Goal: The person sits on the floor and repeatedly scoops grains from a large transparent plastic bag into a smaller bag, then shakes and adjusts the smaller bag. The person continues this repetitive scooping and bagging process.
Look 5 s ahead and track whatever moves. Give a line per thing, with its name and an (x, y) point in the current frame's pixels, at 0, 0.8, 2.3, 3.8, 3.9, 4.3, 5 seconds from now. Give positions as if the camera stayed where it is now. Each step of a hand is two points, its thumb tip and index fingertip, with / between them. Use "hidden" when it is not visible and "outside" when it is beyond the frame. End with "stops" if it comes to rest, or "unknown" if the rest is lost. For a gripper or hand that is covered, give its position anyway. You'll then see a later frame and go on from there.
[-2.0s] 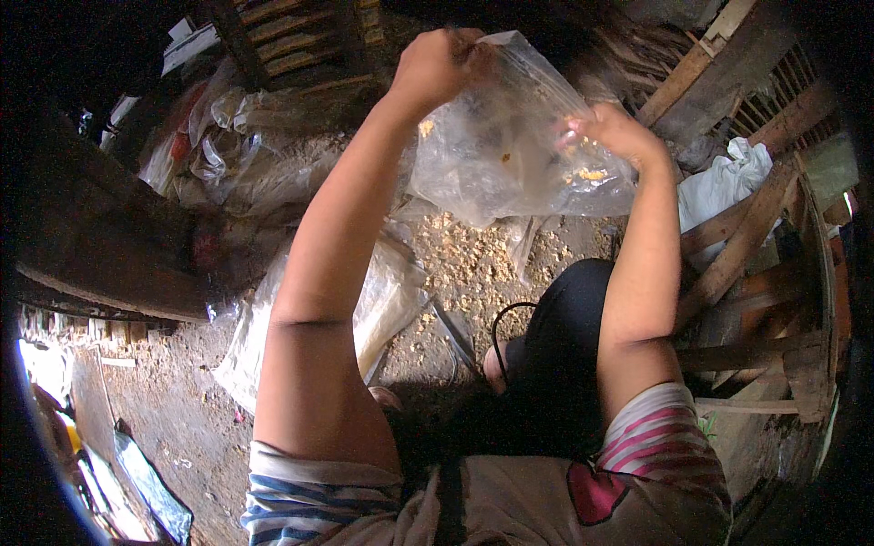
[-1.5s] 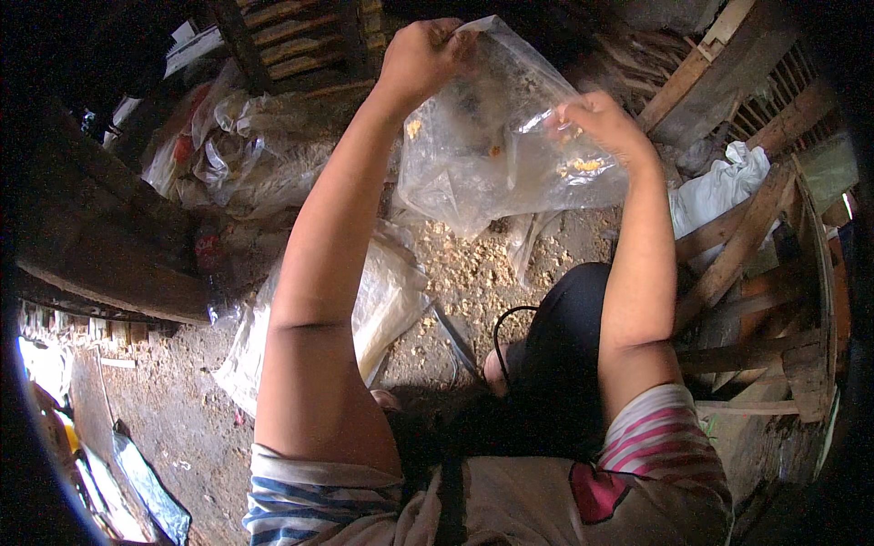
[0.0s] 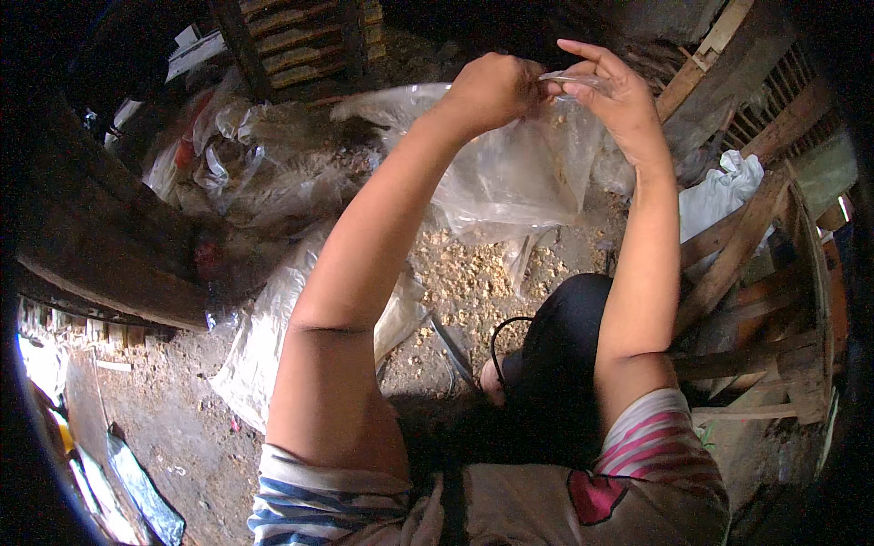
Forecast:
clear plastic bag: (508, 161) (505, 168) (469, 159) (479, 226) (486, 219) (506, 210) (494, 175)
left hand: (558, 102)/(532, 85) (522, 72)/(523, 98) (427, 26)/(427, 27) (530, 146)/(532, 163) (514, 132)/(517, 153) (527, 130)/(525, 123) (510, 69)/(507, 70)
right hand: (565, 89)/(561, 49) (565, 132)/(549, 107) (545, 157)/(547, 152) (536, 163)/(536, 147) (573, 173)/(572, 166) (576, 140)/(563, 118) (568, 168)/(567, 145)

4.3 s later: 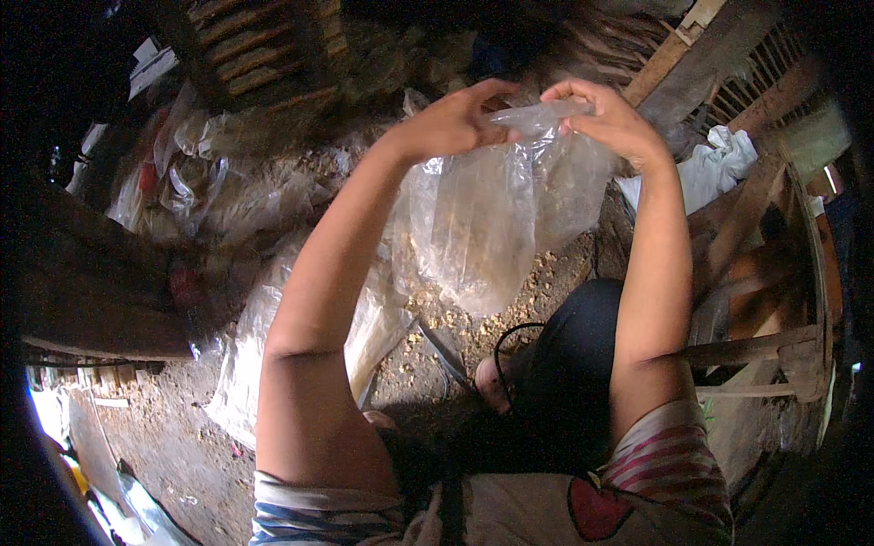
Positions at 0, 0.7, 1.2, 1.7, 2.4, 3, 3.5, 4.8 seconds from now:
clear plastic bag: (489, 212) (473, 174) (466, 159) (476, 144) (460, 138) (458, 143) (432, 143) (403, 171)
left hand: (508, 121)/(503, 112) (485, 52)/(481, 53) (454, 30)/(452, 32) (372, 13)/(368, 13) (522, 54)/(506, 43) outside outside (283, 28)/(226, 20)
right hand: (563, 129)/(547, 104) (555, 159)/(551, 132) (535, 155)/(536, 141) (579, 118)/(585, 116) (550, 59)/(557, 30) (512, 140)/(511, 135) (578, 175)/(579, 173) (458, 83)/(427, 91)

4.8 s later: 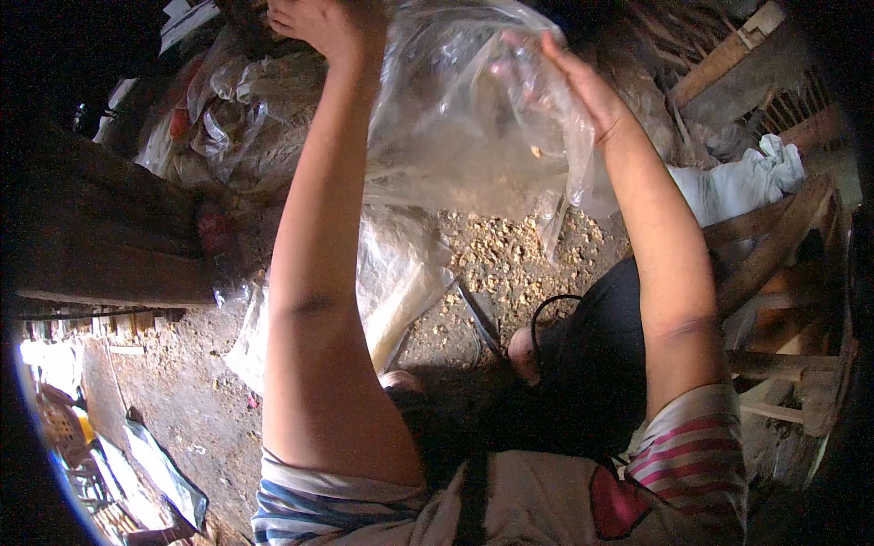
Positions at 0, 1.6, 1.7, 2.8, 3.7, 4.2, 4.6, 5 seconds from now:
clear plastic bag: (471, 123) (490, 187) (490, 191) (298, 297) (359, 308) stops
stained translucent plastic bag: hidden hidden hidden hidden (283, 179) (283, 108) (359, 7) (511, 2)
left hand: outside (417, 158)/(460, 101) (392, 168)/(425, 119) (277, 427)/(274, 423) (355, 445)/(344, 438) (330, 446)/(321, 437) (296, 395)/(295, 386) (369, 232)/(354, 180)
right hand: (541, 40)/(504, 45) (505, 166)/(474, 136) (499, 174)/(462, 150) (366, 254)/(344, 256) (307, 168)/(298, 154) (312, 62)/(303, 60) outside outside

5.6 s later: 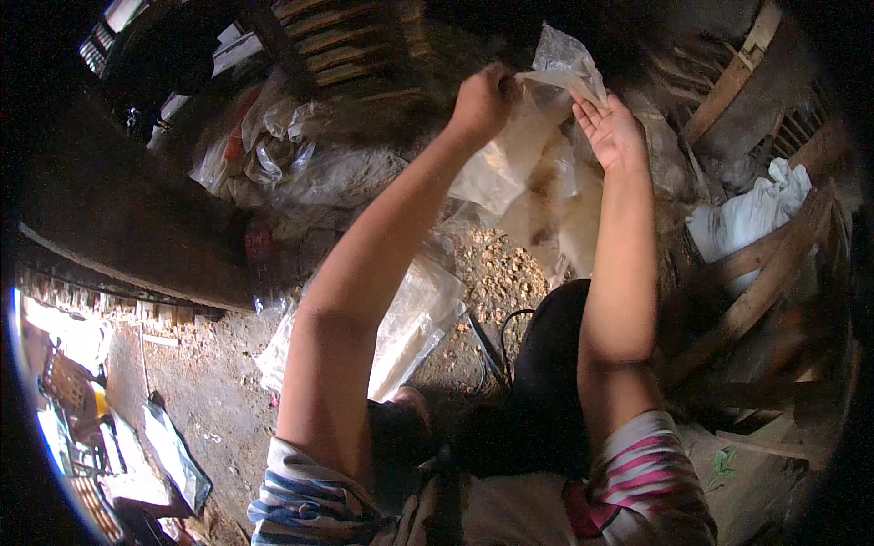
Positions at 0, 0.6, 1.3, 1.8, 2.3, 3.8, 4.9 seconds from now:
stained translucent plastic bag: (533, 150) (574, 106) (519, 125) (496, 188) (484, 189) (487, 156) (488, 166)
left hand: (516, 86)/(508, 86) (599, 19)/outside (464, 23)/outside (462, 64)/(452, 65) (429, 72)/(451, 72) (423, 24)/(408, 40) (501, 96)/(479, 43)
right hand: (604, 93)/(588, 86) (708, 88)/(686, 76) (581, 109)/(572, 53) (471, 108)/(466, 24) (534, 82)/(541, 59) (552, 135)/(571, 129) (547, 90)/(543, 75)

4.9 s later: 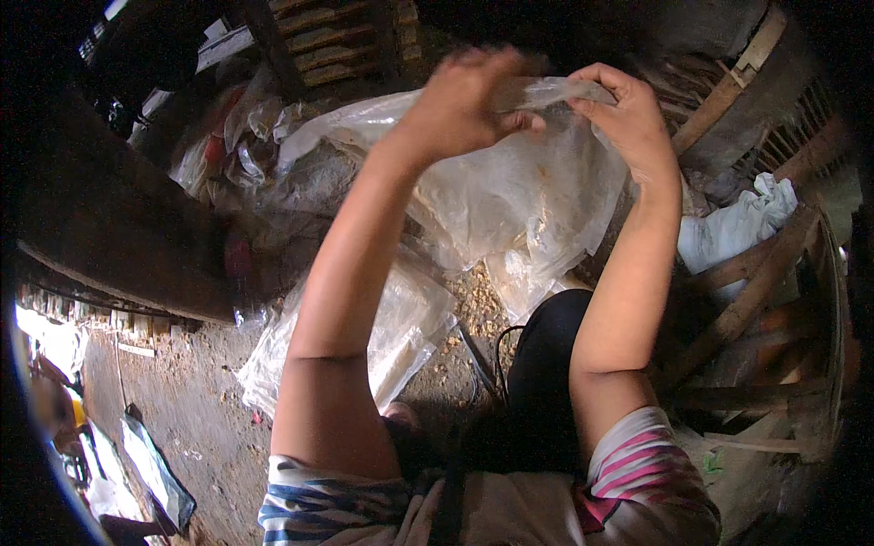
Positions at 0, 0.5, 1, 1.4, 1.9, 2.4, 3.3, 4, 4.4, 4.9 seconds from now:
stained translucent plastic bag: (505, 177) (504, 194) (485, 177) (446, 162) (430, 181) (439, 189) (444, 149) (426, 127) (377, 139) (398, 177)
left hand: (527, 105)/(509, 48) (509, 92)/(523, 101) (473, 52)/(469, 57) (397, 29)/(401, 23) (415, 59)/(397, 74) (411, 45)/(383, 59) outside outside/(291, 18) (212, 27)/(213, 44) (344, 90)/(278, 73)
right hand: (572, 104)/(568, 88) (509, 125)/(508, 89) (512, 150)/(529, 72) (512, 94)/(524, 65) (432, 153)/(453, 61) (471, 177)/(479, 138) (511, 164)/(522, 140) (511, 160)/(525, 130) (538, 155)/(552, 133) (546, 124)/(547, 102)

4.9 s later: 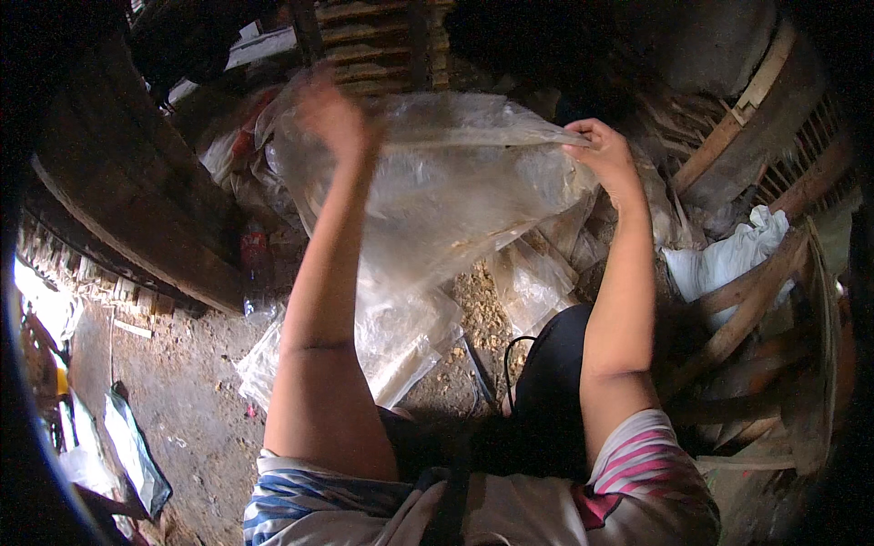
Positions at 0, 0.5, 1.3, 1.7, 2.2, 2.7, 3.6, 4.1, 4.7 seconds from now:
stained translucent plastic bag: (430, 184) (501, 221) (502, 204) (481, 177) (482, 193) (504, 192) (503, 195) (500, 195) (490, 187)
left hand: (390, 101)/(334, 75) (541, 151)/(535, 149) (507, 91)/(499, 92) (478, 73)/(460, 72) (556, 150)/(553, 103) (559, 100)/(532, 89) (526, 82)/(496, 94) (515, 73)/(487, 82) (496, 67)/(476, 74)
right hand: (562, 150)/(564, 131) (569, 147)/(556, 109) (552, 171)/(555, 162) (566, 209)/(580, 198) (561, 140)/(559, 125) (562, 120)/(559, 109) (547, 157)/(552, 149) (567, 136)/(562, 120) (544, 179)/(543, 162)

